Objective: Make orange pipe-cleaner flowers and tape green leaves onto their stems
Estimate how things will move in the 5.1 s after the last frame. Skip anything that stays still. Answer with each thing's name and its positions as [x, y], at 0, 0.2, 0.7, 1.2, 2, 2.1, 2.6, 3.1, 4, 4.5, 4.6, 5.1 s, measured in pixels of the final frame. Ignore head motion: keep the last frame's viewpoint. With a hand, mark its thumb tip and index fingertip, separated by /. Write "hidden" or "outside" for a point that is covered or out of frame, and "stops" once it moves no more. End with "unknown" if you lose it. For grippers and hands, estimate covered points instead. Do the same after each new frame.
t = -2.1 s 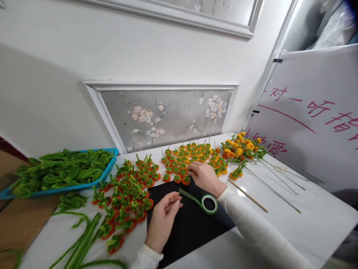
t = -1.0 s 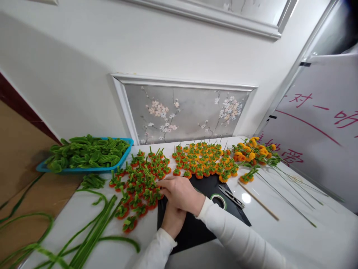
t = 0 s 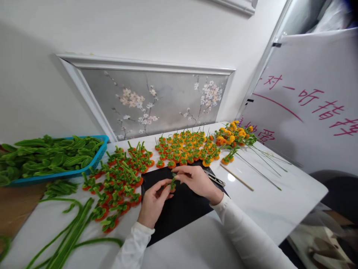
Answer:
orange pipe-cleaner flower: [173, 186] [160, 182] [162, 183] [168, 185] [170, 187] [170, 188] [169, 190] [170, 188] [171, 190] [171, 201] [170, 204] [172, 193]
left hand: [171, 185]/[171, 181] [160, 181]/[159, 178] [162, 184]/[162, 180] [169, 188]/[168, 183] [168, 189]/[170, 184] [168, 188]/[170, 184] [169, 190]/[170, 184] [170, 188]/[170, 180] [174, 193]/[176, 187] [172, 197]/[174, 198] [172, 198]/[174, 201] [176, 202]/[172, 187]
right hand: [178, 175]/[172, 173] [181, 171]/[177, 171] [180, 180]/[179, 179] [178, 182]/[175, 185] [174, 188]/[175, 192] [173, 187]/[174, 192] [174, 188]/[167, 189] [175, 187]/[174, 190] [178, 188]/[176, 191] [175, 193]/[170, 199] [174, 195]/[169, 201] [176, 190]/[177, 193]

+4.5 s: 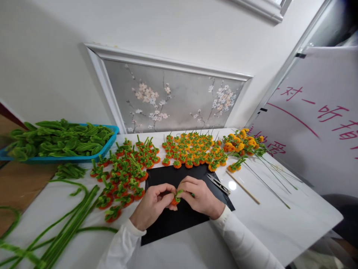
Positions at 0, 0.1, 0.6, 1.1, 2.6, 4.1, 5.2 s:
orange pipe-cleaner flower: [176, 199] [175, 201] [178, 191] [174, 196] [176, 194] [176, 202] [175, 191]
left hand: [177, 195]/[179, 197] [178, 196]/[179, 199] [182, 201]/[178, 185] [174, 183]/[179, 186] [176, 186]/[177, 184] [180, 202]/[177, 205] [184, 196]/[180, 186]
right hand: [181, 191]/[175, 197] [180, 193]/[174, 199] [182, 189]/[183, 192] [180, 193]/[178, 196] [183, 188]/[179, 193] [179, 194]/[176, 198] [183, 188]/[181, 191]

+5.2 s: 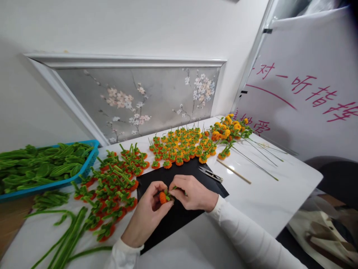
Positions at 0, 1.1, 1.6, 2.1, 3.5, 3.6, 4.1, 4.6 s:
orange pipe-cleaner flower: [164, 197] [166, 200] [166, 204] [167, 213] [165, 217] [166, 217] [163, 193] [162, 195]
left hand: [174, 200]/[169, 191] [165, 196]/[169, 197] [169, 204]/[165, 210] [172, 214]/[169, 216] [170, 210]/[166, 219] [170, 207]/[169, 216] [169, 193]/[168, 191] [169, 194]/[168, 187]
right hand: [173, 191]/[171, 195] [171, 191]/[169, 194] [169, 197]/[166, 200] [167, 205]/[164, 210] [169, 203]/[161, 207] [171, 200]/[164, 207] [175, 187]/[168, 188] [172, 190]/[170, 190]

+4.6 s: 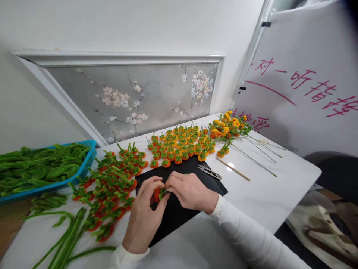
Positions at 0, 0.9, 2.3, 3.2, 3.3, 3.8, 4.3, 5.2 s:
orange pipe-cleaner flower: [160, 194] [161, 192] [168, 194] [167, 196] [166, 197] [168, 197] [166, 198] [172, 195]
left hand: [167, 193]/[166, 187] [173, 189]/[168, 194] [175, 186]/[172, 195] [175, 187]/[172, 189] [175, 186]/[172, 191] [174, 186]/[170, 193] [173, 185]/[172, 194] [176, 183]/[175, 188]
right hand: [170, 189]/[168, 189] [172, 185]/[172, 186] [174, 181]/[169, 184] [174, 182]/[171, 186] [174, 181]/[171, 183] [176, 180]/[173, 182] [174, 183]/[170, 186] [177, 176]/[173, 178]

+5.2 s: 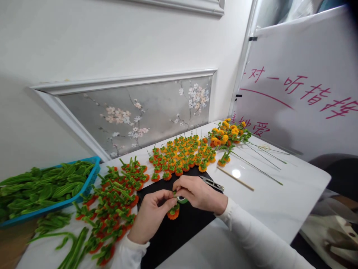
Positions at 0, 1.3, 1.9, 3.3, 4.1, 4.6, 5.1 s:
orange pipe-cleaner flower: [173, 211] [174, 209] [170, 204] [169, 217] [166, 223] [168, 225] [172, 222]
green floral tape roll: [182, 197] [184, 198] [184, 200] [184, 203] stops
left hand: [178, 198]/[177, 203] [175, 195]/[174, 189] [174, 197]/[176, 187] [173, 201]/[175, 188] [173, 207]/[175, 192] [179, 210]/[177, 192] [176, 202]/[173, 201]
right hand: [178, 190]/[174, 193] [182, 190]/[176, 196] [180, 194]/[176, 198] [177, 196]/[176, 203] [177, 199]/[175, 207] [176, 203]/[176, 210] [197, 179]/[199, 181]

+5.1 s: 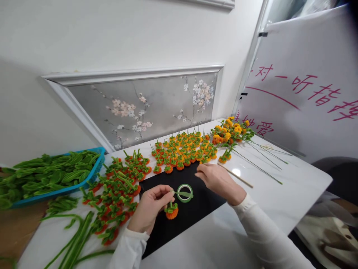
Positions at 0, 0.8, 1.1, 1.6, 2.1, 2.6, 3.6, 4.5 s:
orange pipe-cleaner flower: [172, 211] [174, 221] [175, 227] [177, 228] [179, 226] [180, 228] [170, 221] [172, 211]
metal thread snips: [208, 181] [202, 185] [188, 230] [187, 220] [189, 222] [187, 216] [200, 177] [206, 179]
left hand: [176, 192]/[173, 192] [176, 202]/[172, 192] [179, 205]/[176, 194] [181, 207]/[179, 196] [183, 206]/[180, 196] [185, 208]/[184, 196] [173, 202]/[173, 187] [175, 206]/[170, 181]
right hand: [197, 173]/[199, 175] [201, 179]/[196, 180] [183, 209]/[183, 224] [188, 207]/[186, 221] [190, 205]/[188, 222] [187, 206]/[188, 221] [198, 178]/[199, 177] [174, 196]/[178, 203]

